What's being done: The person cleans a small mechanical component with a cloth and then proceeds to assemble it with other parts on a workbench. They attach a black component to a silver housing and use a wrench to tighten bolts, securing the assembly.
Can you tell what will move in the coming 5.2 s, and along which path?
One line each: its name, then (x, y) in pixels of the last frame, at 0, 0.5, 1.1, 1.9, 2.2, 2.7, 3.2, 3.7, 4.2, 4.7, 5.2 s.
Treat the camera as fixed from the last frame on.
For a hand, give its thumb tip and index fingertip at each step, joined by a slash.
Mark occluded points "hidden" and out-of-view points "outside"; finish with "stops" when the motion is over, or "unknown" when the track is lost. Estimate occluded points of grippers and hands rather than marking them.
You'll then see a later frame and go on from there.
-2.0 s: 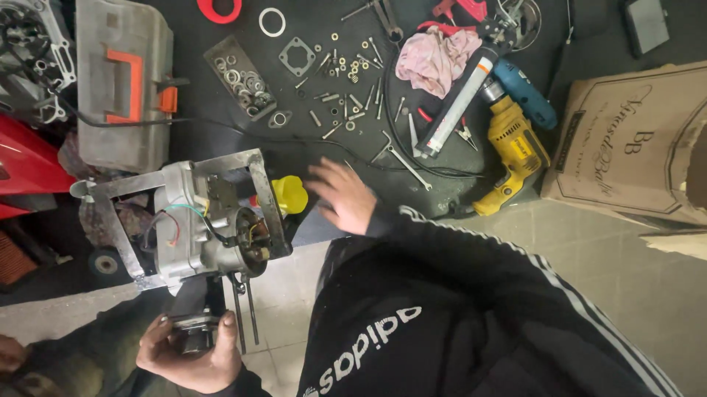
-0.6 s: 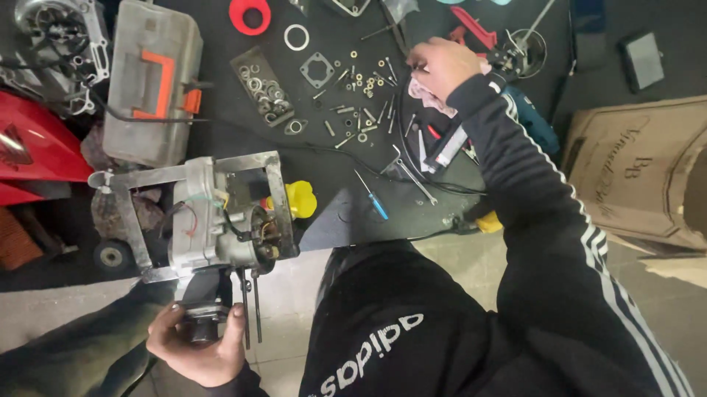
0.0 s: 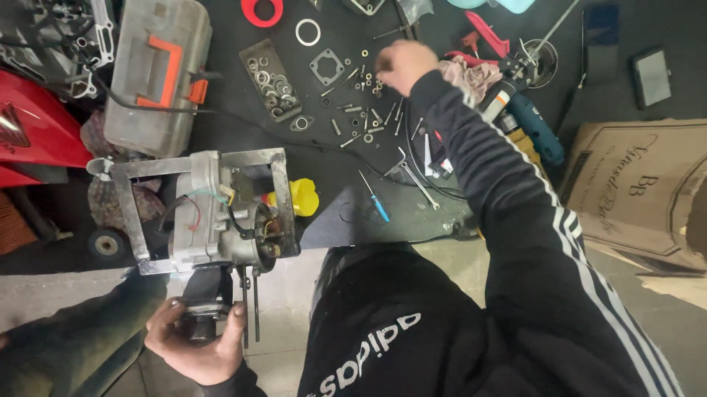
black intake manifold: (207, 302) (203, 300) (217, 290) (233, 296) (233, 296) (229, 296) (235, 297) stops
small silver bolt: hidden (361, 76) hidden hidden hidden (169, 306) hidden hidden hidden hidden hidden
left hand: (243, 309)/(179, 312) (239, 306)/(177, 309) (259, 300)/(188, 288) outside (174, 359)/(157, 357) (179, 321)/(161, 320) (183, 311)/(162, 311) (193, 297)/(172, 296) (193, 297)/(172, 296) (192, 303)/(173, 301) (197, 301)/(177, 298)
right hand: (379, 78)/(380, 69) (369, 77)/(370, 71) (387, 100)/(396, 86) outside (231, 340)/(192, 331) (244, 318)/(223, 295) (249, 319)/(231, 296) stops

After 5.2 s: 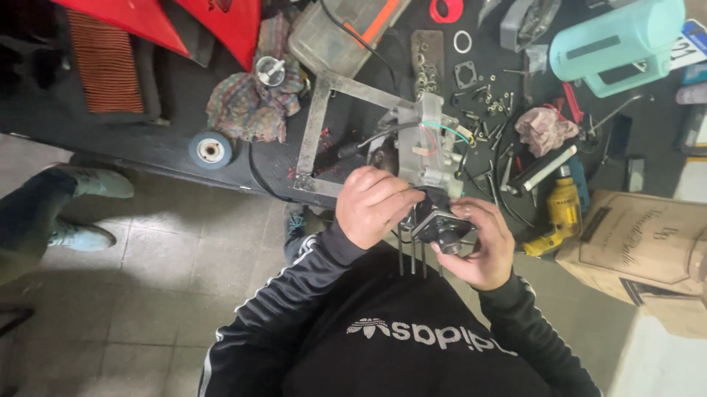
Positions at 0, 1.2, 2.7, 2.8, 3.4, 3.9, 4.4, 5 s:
black intake manifold: (440, 219) (442, 223) (435, 227) (434, 228) (440, 229) (435, 224) (432, 229) (431, 235)
silver engine housing on metal stand: (425, 143) (425, 143) (416, 131) (416, 130) (416, 130) (417, 130) stops
small silver bolt: hidden hidden (406, 194) (405, 191) (406, 185) (406, 181) (404, 180) hidden
left hand: (412, 207)/(419, 194) (413, 208)/(418, 194) (408, 194)/(404, 162) (406, 193)/(403, 162) (406, 193)/(410, 167) stops
right hand: (434, 242)/(460, 208) (435, 244)/(460, 211) (431, 256)/(459, 223) (430, 258)/(459, 223) (435, 256)/(461, 221) (435, 251)/(458, 214) (431, 260)/(456, 221) (430, 264)/(455, 228)

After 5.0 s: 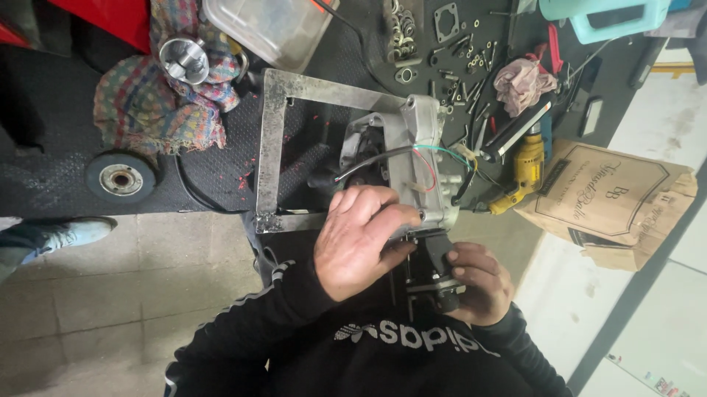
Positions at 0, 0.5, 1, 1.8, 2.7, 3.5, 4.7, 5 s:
black intake manifold: (433, 272) (435, 267) (429, 256) stops
silver engine housing on metal stand: (416, 163) (422, 161) (445, 162) (461, 173) (463, 178) (463, 178) (472, 176) (469, 177)
left hand: (406, 251)/(413, 220) (410, 251)/(420, 238) (416, 243)/(434, 232) (404, 239)/(414, 236) (400, 232)/(423, 233) (403, 239)/(420, 235) stops
right hand: (432, 302)/(461, 269) (436, 299)/(464, 264) (437, 290)/(460, 255) (449, 295)/(472, 259) (446, 295)/(477, 258) (444, 293)/(475, 259) stops

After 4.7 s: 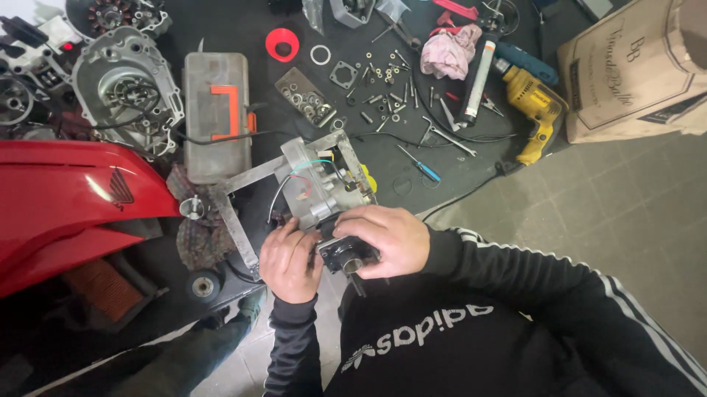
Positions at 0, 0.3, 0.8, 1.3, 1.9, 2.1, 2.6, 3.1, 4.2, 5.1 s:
silver engine housing on metal stand: (312, 182) (311, 184) (306, 183) (306, 181) (312, 189) (311, 190) (327, 195) (291, 200) (297, 189) (290, 201)
silver combination wrench: (453, 141) (453, 141) (453, 141) (453, 141) (447, 136) (445, 137) (410, 162) (297, 232) (273, 257) (279, 219)
left hand: (319, 246)/(315, 235) (316, 246)/(315, 235) (315, 245)/(313, 235) (314, 240)/(298, 225) (320, 248)/(290, 225) (320, 246)/(289, 223) (344, 248)/(311, 212) (332, 261)/(296, 225) (336, 261)/(326, 240) (331, 256)/(293, 224)
right hand: (360, 270)/(340, 232) (360, 272)/(339, 233) (358, 269)/(339, 233) (366, 263)/(346, 230) (459, 147)/(466, 141) (459, 146)/(464, 142) (412, 152)/(406, 154) (289, 248)/(282, 234) (274, 268)/(260, 254) (268, 237)/(265, 225)

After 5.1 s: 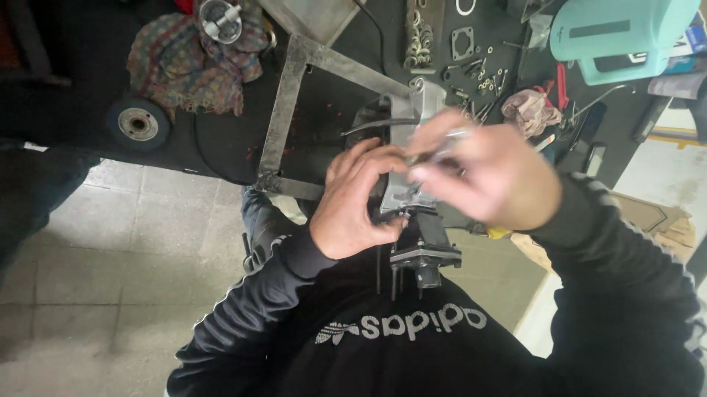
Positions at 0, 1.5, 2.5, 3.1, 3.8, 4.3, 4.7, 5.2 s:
silver engine housing on metal stand: (411, 135) (416, 151) (416, 149) (420, 146) (418, 145) stops
silver combination wrench: (433, 161) (429, 277) (445, 290) (447, 289) (446, 288) (449, 288) (449, 287) (459, 280)
left hand: (399, 224)/(400, 165) (396, 226)/(401, 170) (393, 226)/(396, 186) (392, 227)/(391, 200) (393, 225)/(394, 194) (394, 223)/(395, 188) (393, 224)/(393, 201) (395, 222)/(392, 200)
right hand: (418, 175)/(419, 155) (410, 282)/(416, 239) (407, 273)/(415, 245) (405, 275)/(414, 244) (413, 277)/(413, 244) (417, 275)/(414, 246) (421, 271)/(411, 250) (424, 272)/(415, 249)

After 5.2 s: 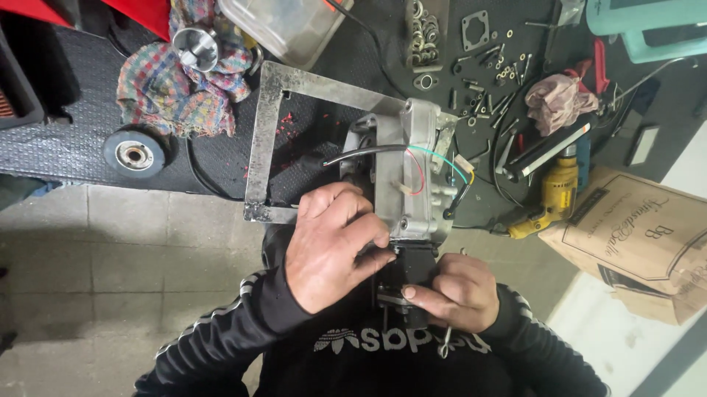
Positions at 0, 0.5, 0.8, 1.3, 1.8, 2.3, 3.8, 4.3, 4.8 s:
left hand: (386, 260)/(378, 241) (378, 262)/(397, 245) (389, 256)/(392, 245) (389, 255)/(391, 240) (392, 256)/(393, 247) (386, 269)/(405, 254) stops

